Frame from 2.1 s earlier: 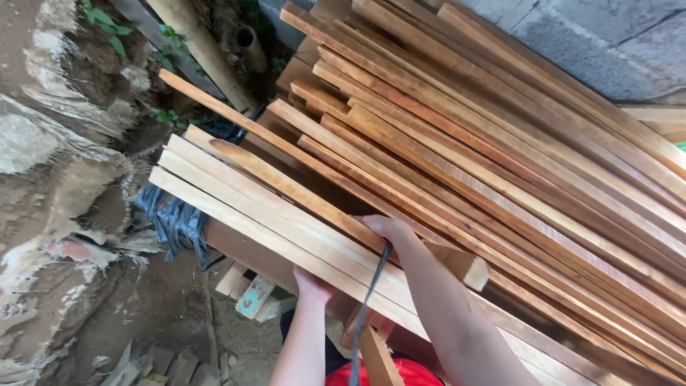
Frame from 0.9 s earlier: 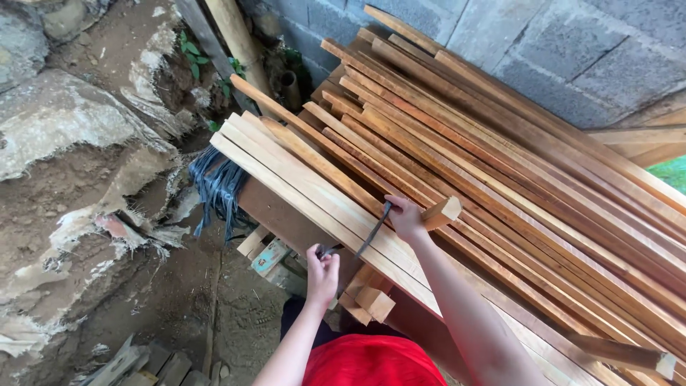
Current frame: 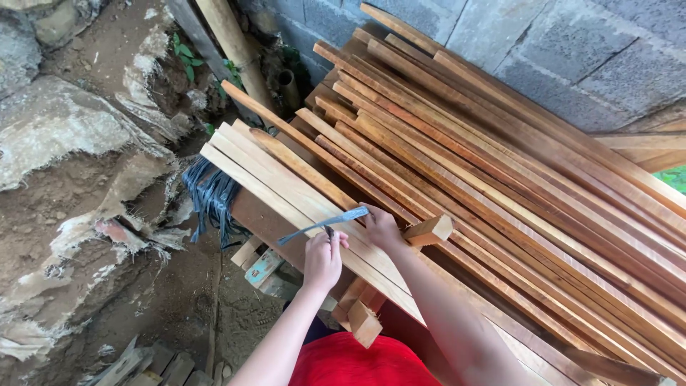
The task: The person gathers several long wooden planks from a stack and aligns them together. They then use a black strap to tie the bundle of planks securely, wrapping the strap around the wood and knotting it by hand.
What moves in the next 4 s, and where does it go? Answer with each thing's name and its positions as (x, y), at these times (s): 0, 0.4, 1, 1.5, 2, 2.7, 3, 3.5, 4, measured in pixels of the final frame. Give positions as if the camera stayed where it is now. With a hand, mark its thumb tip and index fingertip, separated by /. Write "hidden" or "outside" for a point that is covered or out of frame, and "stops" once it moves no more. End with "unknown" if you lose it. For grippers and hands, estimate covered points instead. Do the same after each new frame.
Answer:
bundle of pale wooden planks: (413, 284) (419, 284) (432, 271) stops
black rubber strap: (338, 220) (364, 232) (373, 195) (381, 172) (376, 181) (390, 178) (375, 186) (379, 181) (354, 239)
left hand: (336, 235)/(345, 240) (368, 228)/(372, 215) (351, 204)/(355, 198) (320, 252)/(335, 243) (355, 193)/(357, 177) (388, 188)/(388, 190) (374, 187)/(377, 199) (381, 213)/(381, 219) (395, 191)/(385, 203)
right hand: (366, 213)/(363, 203) (353, 240)/(351, 230) (392, 198)/(388, 194) (384, 191)/(379, 191) (377, 189)/(371, 195) (394, 181)/(384, 180) (375, 219)/(375, 208) (382, 199)/(377, 197) (373, 220)/(366, 215)

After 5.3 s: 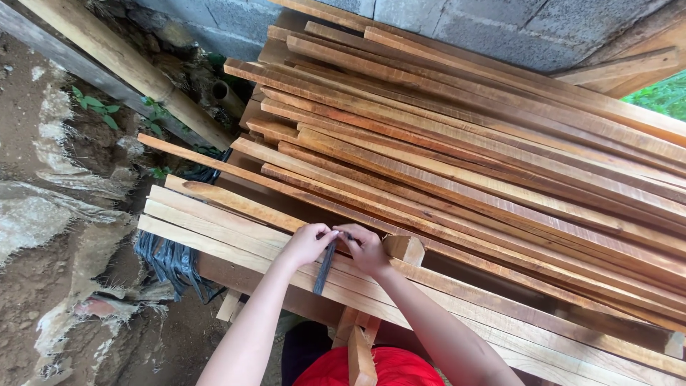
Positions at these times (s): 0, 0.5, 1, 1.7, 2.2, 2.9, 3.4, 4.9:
bundle of pale wooden planks: (401, 298) (401, 298) (403, 295) (396, 309) (382, 290) (388, 307) (386, 294) (381, 298)
black rubber strap: (325, 266) (332, 248) (335, 247) (332, 257) (335, 253) (328, 265) (327, 263) (326, 255)
left hand: (336, 234)/(332, 240) (324, 260)/(318, 267) (330, 247)/(322, 255) (328, 263)/(325, 262) (327, 257)/(326, 253) (327, 278)/(324, 294) (325, 279)/(323, 293) (323, 269)/(318, 278)
right hand: (339, 236)/(335, 228) (342, 223)/(345, 229) (348, 223)/(353, 230) (338, 241)/(341, 250) (340, 239)/(342, 245) (340, 227)/(342, 235) (341, 227)/(343, 235) (339, 228)/(334, 234)

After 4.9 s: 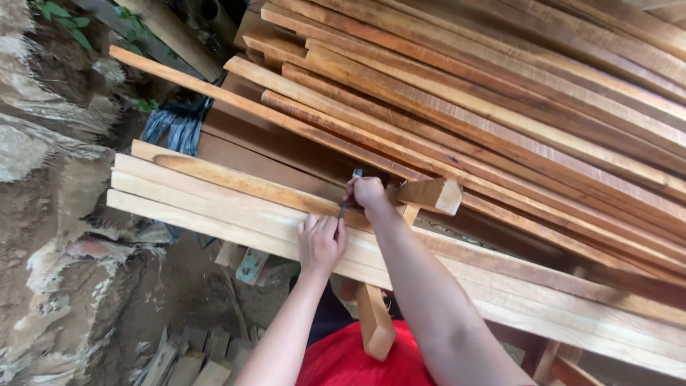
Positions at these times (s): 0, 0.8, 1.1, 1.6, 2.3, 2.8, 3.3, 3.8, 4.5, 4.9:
bundle of pale wooden planks: (413, 261) (416, 265) (419, 266) (421, 269) (418, 271) (415, 269) (417, 275) (415, 264) (419, 264) (417, 257)
black rubber strap: (342, 212) (345, 213) (343, 206) (346, 211) (348, 219) (343, 217) (345, 222) (344, 220) (346, 231) (343, 238)
left hand: (342, 227)/(337, 237) (341, 217)/(335, 231) (343, 221)/(336, 234) (344, 223)/(337, 236) (345, 224)/(338, 235) (342, 226)/(336, 230) (344, 228)/(338, 233) (342, 223)/(343, 233) (327, 250)/(331, 274) (329, 269)/(328, 291)
right hand: (353, 183)/(349, 190) (343, 183)/(343, 196) (343, 200)/(345, 209) (344, 185)/(342, 198) (342, 194)/(346, 202) (344, 193)/(347, 201) (350, 203)/(349, 204) (347, 191)/(349, 196) (357, 200)/(356, 197) (359, 193)/(358, 191)

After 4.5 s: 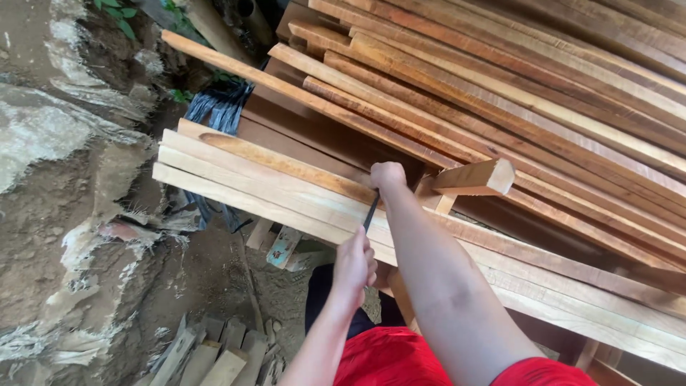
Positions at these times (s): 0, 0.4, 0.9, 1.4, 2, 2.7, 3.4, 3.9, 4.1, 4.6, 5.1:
black rubber strap: (371, 212) (367, 220) (363, 220) (363, 217) (375, 217) (378, 207) (377, 197) stops
left hand: (358, 227)/(361, 251) (358, 247)/(357, 268) (354, 248)/(352, 269) (350, 252)/(350, 274) (337, 234)/(337, 253) (396, 170)/(385, 174) (377, 183)/(372, 187) (382, 186)/(375, 188) (380, 188)/(371, 189) (380, 188)/(371, 190) (369, 181)/(359, 180)
right hand: (378, 184)/(377, 181) (380, 177)/(379, 176) (374, 164)/(378, 173) (373, 162)/(379, 179) (386, 179)/(380, 186) (382, 184)/(374, 188) (386, 182)/(389, 179) (387, 185)/(382, 175) (384, 189)/(381, 189) (387, 189)/(390, 186) (397, 220)/(406, 221)

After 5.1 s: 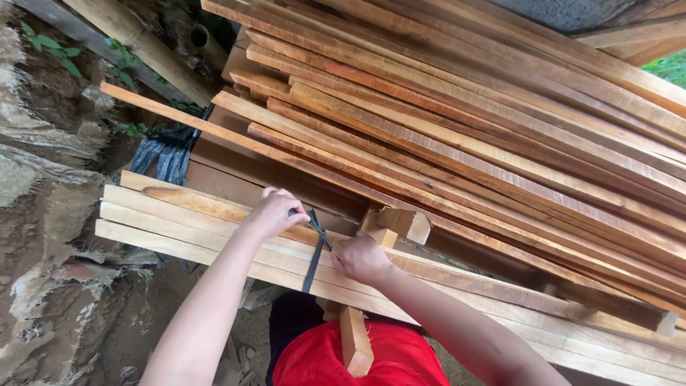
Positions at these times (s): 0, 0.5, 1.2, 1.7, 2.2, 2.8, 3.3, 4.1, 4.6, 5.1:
black rubber strap: (319, 238) (321, 237) (317, 227) (319, 230) (312, 261) (318, 255) (321, 254) (321, 246) (323, 236) (319, 242)
left hand: (308, 220)/(299, 218) (313, 210)/(307, 211) (321, 226)/(317, 229) (321, 226)/(316, 229) (320, 220)/(328, 230) (324, 212)/(325, 220) (324, 224)/(326, 223) (321, 230)/(325, 231) (324, 233)/(322, 231) (274, 255)/(240, 244)
right hand: (336, 258)/(345, 258) (324, 210)/(317, 217) (325, 192)/(322, 202) (329, 186)/(324, 198) (315, 253)/(329, 255) (324, 256)/(334, 254) (331, 228)/(338, 226) (327, 210)/(320, 219) (331, 206)/(329, 216) (329, 205)/(324, 213)

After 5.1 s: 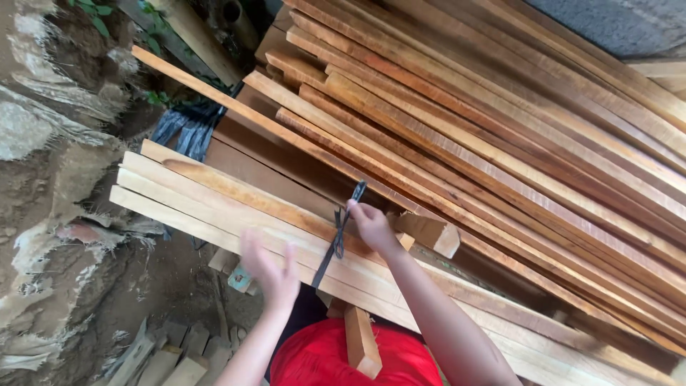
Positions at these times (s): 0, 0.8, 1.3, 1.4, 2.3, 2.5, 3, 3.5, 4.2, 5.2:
bundle of pale wooden planks: (400, 286) (401, 276) (401, 279) (401, 277) (429, 286) (429, 286) (429, 286) (429, 286) (435, 280) (443, 302)
black rubber strap: hidden hidden hidden hidden hidden (189, 221) (217, 239) (317, 253) (415, 277) (499, 335)
left hand: (292, 244)/(258, 228) (293, 235)/(304, 236) (295, 234)/(302, 239) (296, 234)/(306, 235) (172, 224)/(176, 217) (175, 228)/(175, 216) (191, 229)/(172, 208) (196, 217)/(175, 198) (359, 266)/(353, 236) (518, 295)/(491, 280)
right hand: (351, 199)/(344, 206) (319, 212)/(351, 232) (316, 210)/(352, 215) (317, 211)/(351, 213) (187, 228)/(198, 219) (198, 214)/(213, 213) (221, 218)/(221, 228) (319, 264)/(320, 257) (477, 315)/(470, 308) (505, 350)/(484, 351)

